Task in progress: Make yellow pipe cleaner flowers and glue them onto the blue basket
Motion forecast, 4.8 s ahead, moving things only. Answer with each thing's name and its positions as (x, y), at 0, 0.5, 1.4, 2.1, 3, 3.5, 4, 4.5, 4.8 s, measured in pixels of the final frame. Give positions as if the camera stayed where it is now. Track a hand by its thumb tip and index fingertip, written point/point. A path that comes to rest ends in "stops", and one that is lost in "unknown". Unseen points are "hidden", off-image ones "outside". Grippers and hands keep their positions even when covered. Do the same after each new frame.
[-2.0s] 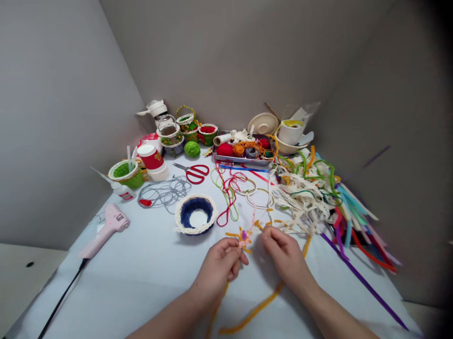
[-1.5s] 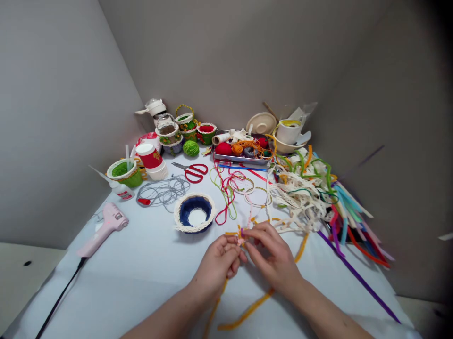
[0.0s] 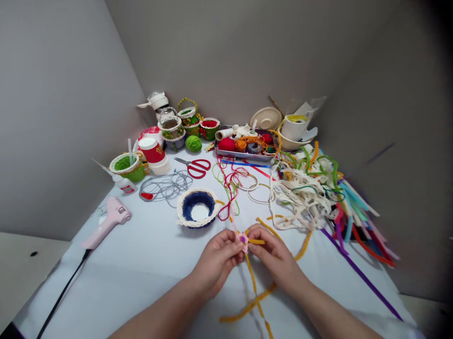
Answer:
pink and yellow twisted pipe cleaner flower: (243, 241) (243, 240) (273, 209) (293, 202) (370, 87) (400, 23) (352, 74) (319, 109) (319, 109)
left hand: (244, 242)/(240, 243) (248, 244)/(243, 244) (243, 244)/(253, 248) (254, 272)/(251, 272) (252, 258)/(249, 257) (249, 256)/(248, 256) (250, 258)/(248, 257) (246, 317)/(251, 308) (232, 301)/(231, 310)
right hand: (249, 243)/(249, 248) (254, 241)/(254, 245) (282, 214)/(282, 216) (299, 200)/(300, 203) (377, 86)/(373, 90) (410, 26)/(411, 34) unknown

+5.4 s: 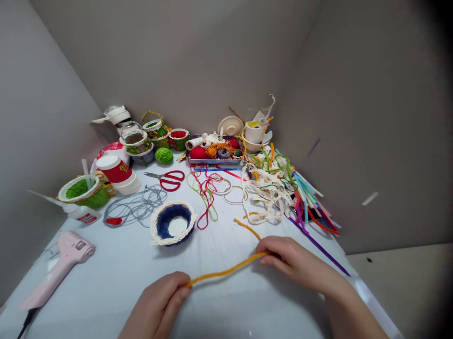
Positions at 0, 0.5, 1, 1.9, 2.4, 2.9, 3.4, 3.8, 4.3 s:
long yellow pipe cleaner: (226, 272) (220, 261) (221, 256) (224, 264) (224, 262) (227, 250) stops
green pipe cleaner: hidden hidden hidden hidden (321, 166) (296, 187) (283, 185) (281, 176) (294, 228)
tangle of white ribbon and cord: (268, 193) (268, 193) (268, 193) (264, 183) (285, 181) (276, 195) (270, 195) (263, 191) (272, 180)
left hand: (188, 290)/(192, 292) (169, 284)/(168, 284) (158, 282)/(163, 276) (164, 282)/(169, 269) (165, 280)/(170, 268) (253, 300)/(256, 291) (274, 206)/(271, 210) (266, 209)/(266, 214) (267, 239)/(268, 239)
right hand: (259, 257)/(255, 260) (274, 247)/(269, 247) (279, 238)/(277, 243) (260, 201)/(256, 203) (324, 164)/(310, 157) (294, 210)/(291, 211) (282, 221)/(273, 218) (267, 205)/(255, 199) (288, 181)/(276, 175)

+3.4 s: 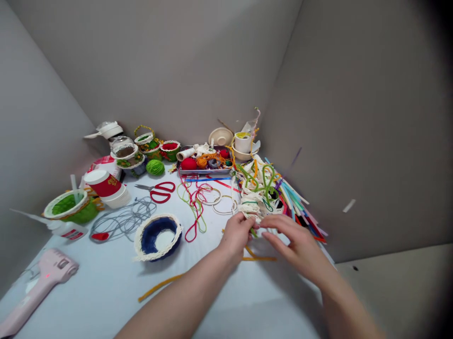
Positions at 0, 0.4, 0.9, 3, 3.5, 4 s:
green pipe cleaner: (266, 195) (266, 185) (276, 239) (247, 267) (236, 269) (216, 257)
tangle of white ribbon and cord: (253, 205) (248, 201) (260, 189) (255, 198) stops
left hand: (259, 216)/(257, 220) (253, 219)/(252, 224) (249, 251)/(252, 250) unknown
right hand: (266, 232)/(257, 228) (253, 215)/(241, 209) (276, 189)/(265, 184) (267, 204)/(266, 208) (273, 208)/(269, 207) (260, 211)/(259, 208)

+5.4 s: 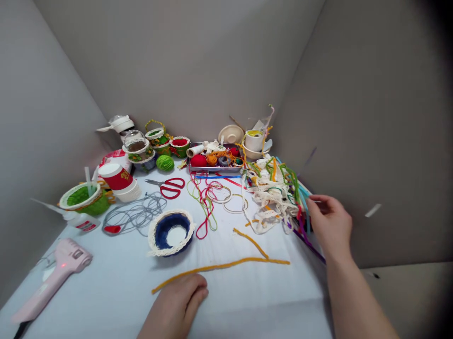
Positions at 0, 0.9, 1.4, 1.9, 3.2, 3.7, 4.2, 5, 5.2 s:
long crinkled yellow pipe cleaner: hidden (282, 165) (271, 167) (244, 153) (146, 216) (188, 282) (213, 321) (257, 249) (262, 241)
tangle of white ribbon and cord: (270, 200) (268, 192) (272, 196) (261, 200) (262, 199) (263, 204) (266, 194) (264, 191) (267, 187)
left hand: (202, 288)/(206, 295) (212, 293)/(217, 299) (254, 271)/(259, 274) (255, 283)/(255, 288) (62, 209)/(85, 246) unknown
right hand: (309, 201)/(309, 199) (290, 166)/(286, 163) (267, 153)/(266, 157) (243, 140)/(244, 137) (260, 182)/(257, 178) (266, 192)/(251, 183) (244, 220)/(239, 224) (236, 212)/(235, 216) (241, 209)/(238, 211)

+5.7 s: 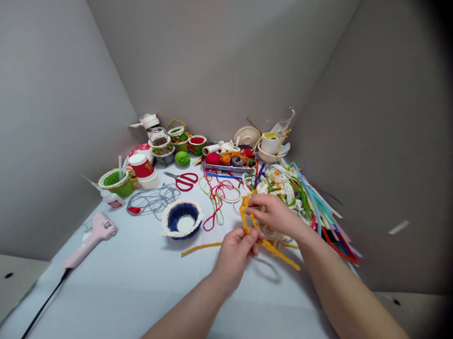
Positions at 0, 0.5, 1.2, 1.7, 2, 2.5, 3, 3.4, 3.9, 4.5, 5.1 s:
long yellow pipe cleaner: (219, 244) (219, 244) (201, 276) (197, 296) (194, 274) (195, 252) (200, 274) stops
short yellow pipe cleaner: (257, 241) (257, 241) (237, 249) (224, 254) (224, 255) (233, 246) (234, 249) (246, 238) (240, 241) (222, 252) (215, 242)
long crinkled yellow pipe cleaner: (269, 247) (223, 310) outside outside (167, 333) (175, 326) outside (185, 328) (201, 316) (203, 308) (205, 302)
tangle of white ribbon and cord: (276, 189) (274, 198) (279, 200) stops
left hand: (258, 231)/(263, 239) (215, 277)/(219, 296) (182, 316)/(195, 336) (188, 299)/(186, 305) (173, 284)/(172, 285) (168, 276)/(174, 269) (175, 293)/(186, 298) (187, 286)/(197, 287) (210, 267)/(216, 247) (201, 264)/(212, 252) (197, 260)/(203, 255)
right hand: (247, 208)/(246, 212) (267, 210)/(260, 203) (217, 274)/(214, 277) (206, 296)/(210, 293) (227, 265)/(233, 266) (241, 250)/(240, 254) (236, 255)/(240, 257) (245, 234)/(247, 238) (245, 251)/(240, 236) (238, 248)/(225, 240) (243, 244)/(236, 247)

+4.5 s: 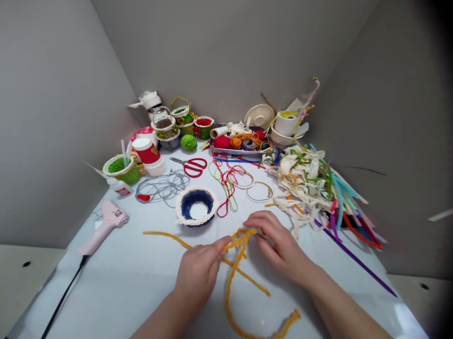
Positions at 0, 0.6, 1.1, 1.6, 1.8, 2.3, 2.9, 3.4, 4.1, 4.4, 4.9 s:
short yellow pipe cleaner: (240, 239) (230, 228) (242, 240) (239, 236) (241, 236) (241, 227) (258, 224) stops
long crinkled yellow pipe cleaner: (228, 296) (228, 289) (231, 304) (230, 304) (229, 306) (228, 314) (235, 290) (206, 253) (173, 300) (195, 254) (207, 255)
left hand: (220, 252)/(229, 239) (215, 247)/(219, 241) (222, 247)/(226, 249) (220, 245)/(222, 246) (221, 246)/(220, 256) (221, 236)/(223, 234) (244, 261)/(246, 254) (207, 248)/(214, 262) (175, 304)/(172, 318) (196, 254)/(204, 267) (207, 252)/(215, 266)
right hand: (259, 236)/(245, 228) (264, 232)/(256, 234) (261, 234)/(257, 232) (258, 226)/(257, 230) (259, 225)/(259, 230) (266, 261)/(259, 256) (272, 228)/(272, 235) (294, 228)/(283, 215) (353, 221)/(346, 216) (295, 223)/(285, 224) (266, 230)/(263, 211)

